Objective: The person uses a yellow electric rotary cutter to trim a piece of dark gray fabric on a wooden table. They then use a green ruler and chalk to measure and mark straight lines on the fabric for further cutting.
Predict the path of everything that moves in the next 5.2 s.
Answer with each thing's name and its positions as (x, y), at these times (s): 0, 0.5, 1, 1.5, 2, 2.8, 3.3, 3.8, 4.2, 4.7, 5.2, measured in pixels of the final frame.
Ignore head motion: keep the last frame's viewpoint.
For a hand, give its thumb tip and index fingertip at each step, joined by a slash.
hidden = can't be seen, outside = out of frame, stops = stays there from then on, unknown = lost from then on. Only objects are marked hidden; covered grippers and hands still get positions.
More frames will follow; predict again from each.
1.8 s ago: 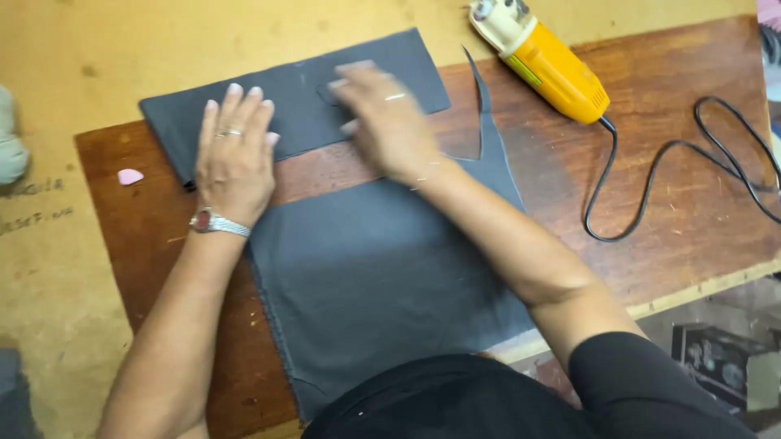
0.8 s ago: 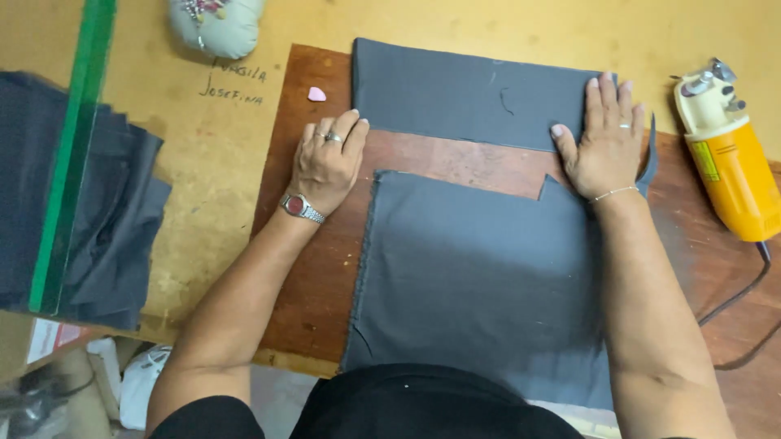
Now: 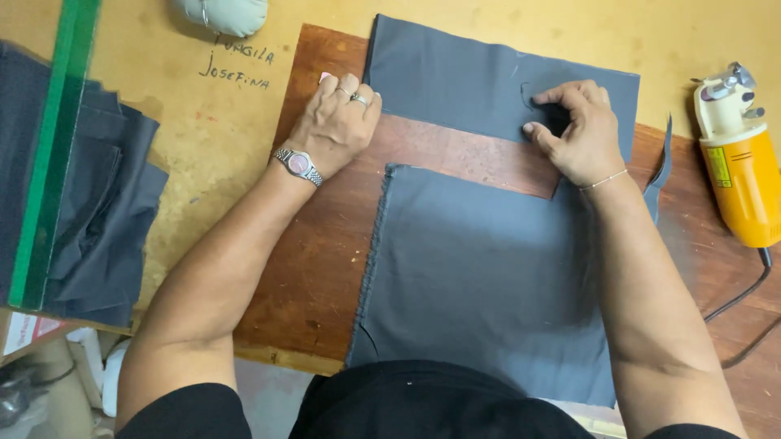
folded dark gray fabric strip: (500, 85) (503, 93) (498, 93) (497, 95) (491, 96) (470, 107) (519, 58) (489, 104) stops
left hand: (345, 96)/(361, 108) (357, 88)/(373, 96) (357, 86)/(370, 100) (350, 101)/(364, 119) (383, 156)/(372, 112) (376, 72)/(377, 56) (347, 32)/(368, 29) (360, 136)/(381, 127) (370, 121)/(391, 114) (357, 116)/(366, 140) (419, 137)/(430, 102)
right hand: (531, 128)/(538, 104) (529, 136)/(534, 107) (437, 130)/(454, 116) (439, 119)/(446, 106) (370, 81)/(361, 26) (533, 88)/(552, 70) (660, 84)/(668, 82) (595, 166)/(578, 144) (592, 151)/(584, 140) (591, 150)/(585, 136) (545, 149)/(532, 114)

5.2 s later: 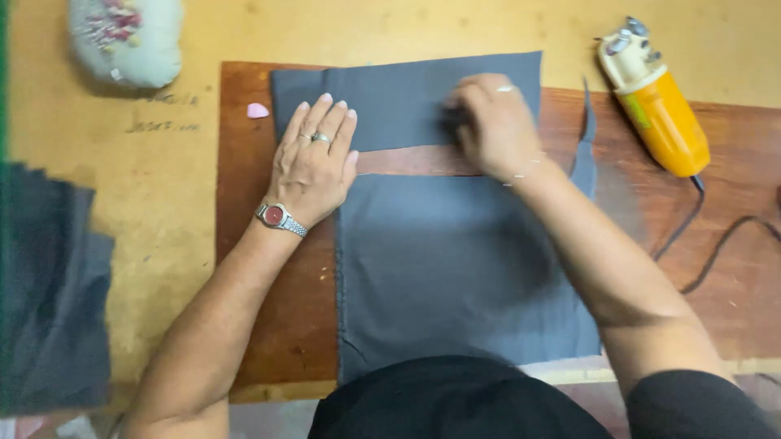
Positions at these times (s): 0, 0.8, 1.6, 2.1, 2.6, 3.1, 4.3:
green ruler: hidden hidden outside (113, 193) (274, 188) (577, 163) (569, 150)
pink tailor's chalk: (257, 111) (257, 111) (257, 111) (426, 178) (605, 249) (544, 279) (552, 123)
left hand: (353, 149)/(353, 114) (369, 128)/(336, 62) (33, 213)/outside outside (132, 257)/(110, 179) (502, 147)/(567, 128) (531, 176)/(539, 91)
right hand: (474, 134)/(453, 104) (480, 101)/(514, 49) (318, 182)/(303, 167) (252, 123)/(257, 104) (598, 245)/(598, 226) (534, 277)/(537, 274) (545, 124)/(547, 123)

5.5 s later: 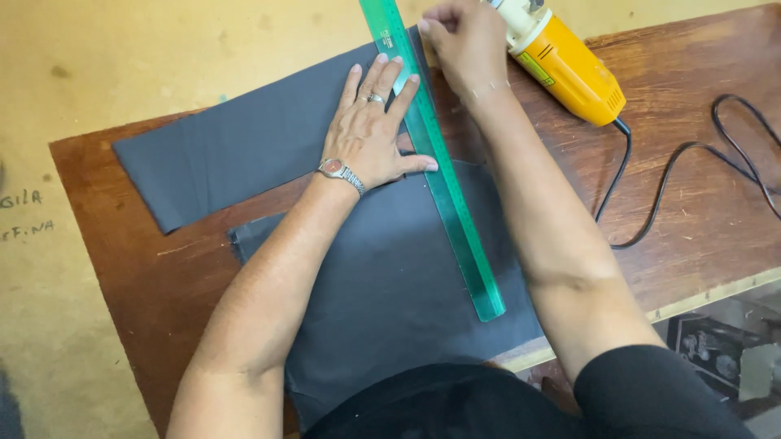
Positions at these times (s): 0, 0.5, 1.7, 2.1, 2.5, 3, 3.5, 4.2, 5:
folded dark gray fabric strip: (278, 130) (278, 130) (278, 130) (278, 130) (278, 130) (285, 140) (317, 153) (325, 155) (324, 156)
large dark gray fabric piece: (390, 295) (390, 295) (390, 295) (395, 290) (388, 315) (386, 307) stops
green ruler: (430, 146) (435, 148) (160, 259) (12, 318) (103, 279) stops
pink tailor's chalk: (422, 26) (519, 243) (309, 208) (222, 193) stops
yellow electric rotary cutter: (559, 61) (559, 61) (559, 61) (559, 61) (559, 61) (551, 56) (589, 124) (573, 238) (548, 208)
left hand: (435, 168)/(415, 77) (430, 182)/(463, 170) unknown
right hand: (425, 23)/(425, 28) (516, 240)/(513, 228) (166, 192)/(151, 181) (475, 150)/(497, 129) (397, 330)/(398, 307) (542, 112)/(594, 56) (574, 170)/(579, 151) (583, 288)/(560, 258) (547, 253)/(552, 228)

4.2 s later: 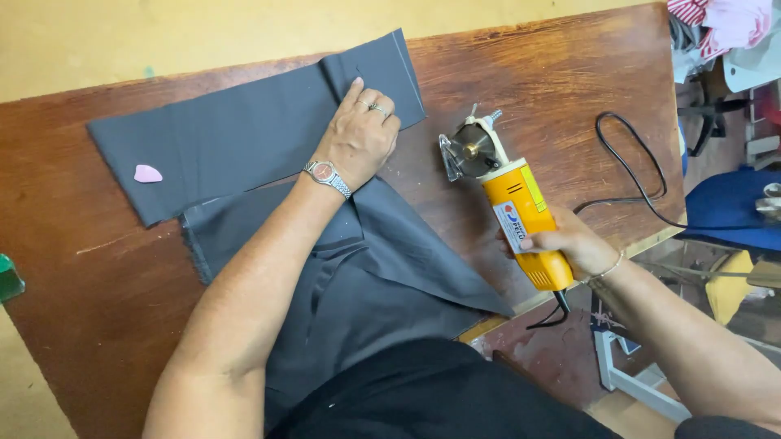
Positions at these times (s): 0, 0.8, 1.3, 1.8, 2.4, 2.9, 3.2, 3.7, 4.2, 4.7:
yellow electric rotary cutter: (512, 201) (488, 176) (484, 167) (479, 155) (469, 136) (462, 121) (457, 108) (451, 90) (532, 20) (567, 58)
left hand: (390, 118)/(385, 133) (393, 123)/(388, 135) (396, 125)/(390, 135) (399, 124)/(392, 135) (395, 120)/(388, 135) (396, 120)/(389, 134) (401, 125)/(392, 126) (403, 125)/(393, 126) (401, 127)/(393, 126) (393, 120)/(399, 108)
right hand: (524, 247)/(502, 223) (491, 219)/(493, 197) (486, 212)/(488, 190) (483, 202)/(485, 182) (475, 184)/(476, 162) (467, 170)/(470, 150) (456, 163)/(468, 143) (452, 143)/(463, 125) (531, 66)/(519, 45) (555, 102)/(546, 79)

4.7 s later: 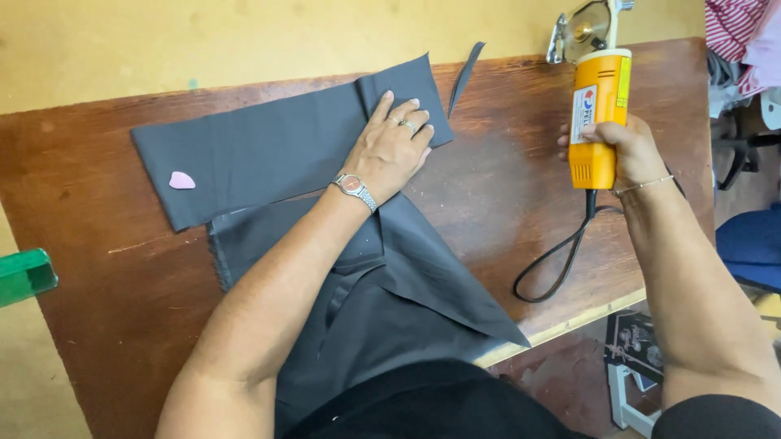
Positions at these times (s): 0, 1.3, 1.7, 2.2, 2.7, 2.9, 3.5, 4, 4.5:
folded dark gray fabric strip: (297, 140) (284, 149) (285, 148) (285, 148) (286, 147) (285, 147) (282, 144) (288, 142) (298, 139)
yellow electric rotary cutter: (600, 91) (468, 145) (467, 142) (466, 143) (463, 136) (460, 122) (635, 65) (607, 51) (595, 56)
left hand: (420, 141)/(426, 130) (401, 151)/(399, 152) (402, 152)/(400, 154) (404, 151)/(401, 154) (405, 152)/(401, 154) (404, 151)/(401, 153) (406, 152)/(404, 147) (350, 174)/(350, 152) (202, 231)/(197, 207)
right hand: (585, 134)/(577, 109) (458, 197)/(469, 179) (451, 195)/(465, 177) (452, 198)/(467, 179) (448, 188)/(463, 172) (448, 173)/(462, 159) (609, 109)/(618, 88) (579, 97)/(628, 68) (570, 97)/(639, 51)

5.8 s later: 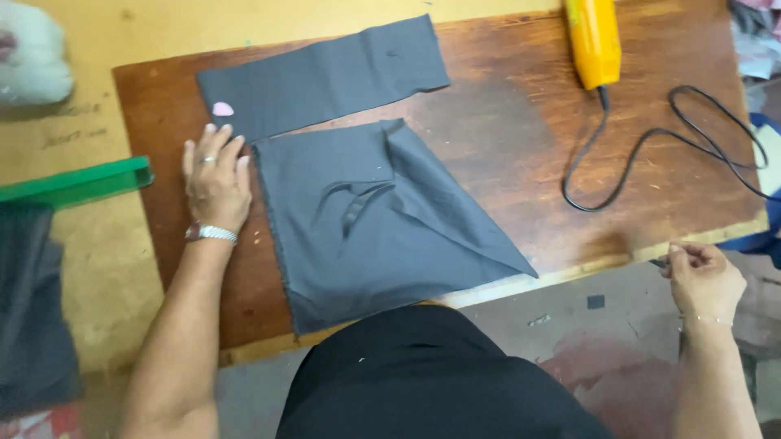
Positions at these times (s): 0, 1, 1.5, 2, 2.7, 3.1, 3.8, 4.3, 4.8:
green ruler: (24, 194) (24, 194) (24, 194) (39, 185) (357, 91) (384, 79) (355, 80) (359, 81) (352, 89)
pink tailor's chalk: (222, 110) (303, 164) (352, 196) (376, 253) hidden hidden hidden hidden hidden
left hand: (241, 156)/(241, 140) (224, 120)/(229, 104) (322, 175)/(322, 171) (92, 200)/(76, 172) (352, 140)/(348, 120) (289, 160)/(253, 125) (278, 153)/(240, 122) (277, 155)/(247, 125) (273, 160)/(248, 131)
right hand: (676, 252)/(675, 251) (435, 116)/(435, 90) (361, 157)/(341, 179) (368, 247)/(363, 263) (573, 55)/(580, 74) (533, 23)/(551, 41) (501, 28)/(520, 41) (499, 30)/(519, 46) (482, 64)/(519, 45)

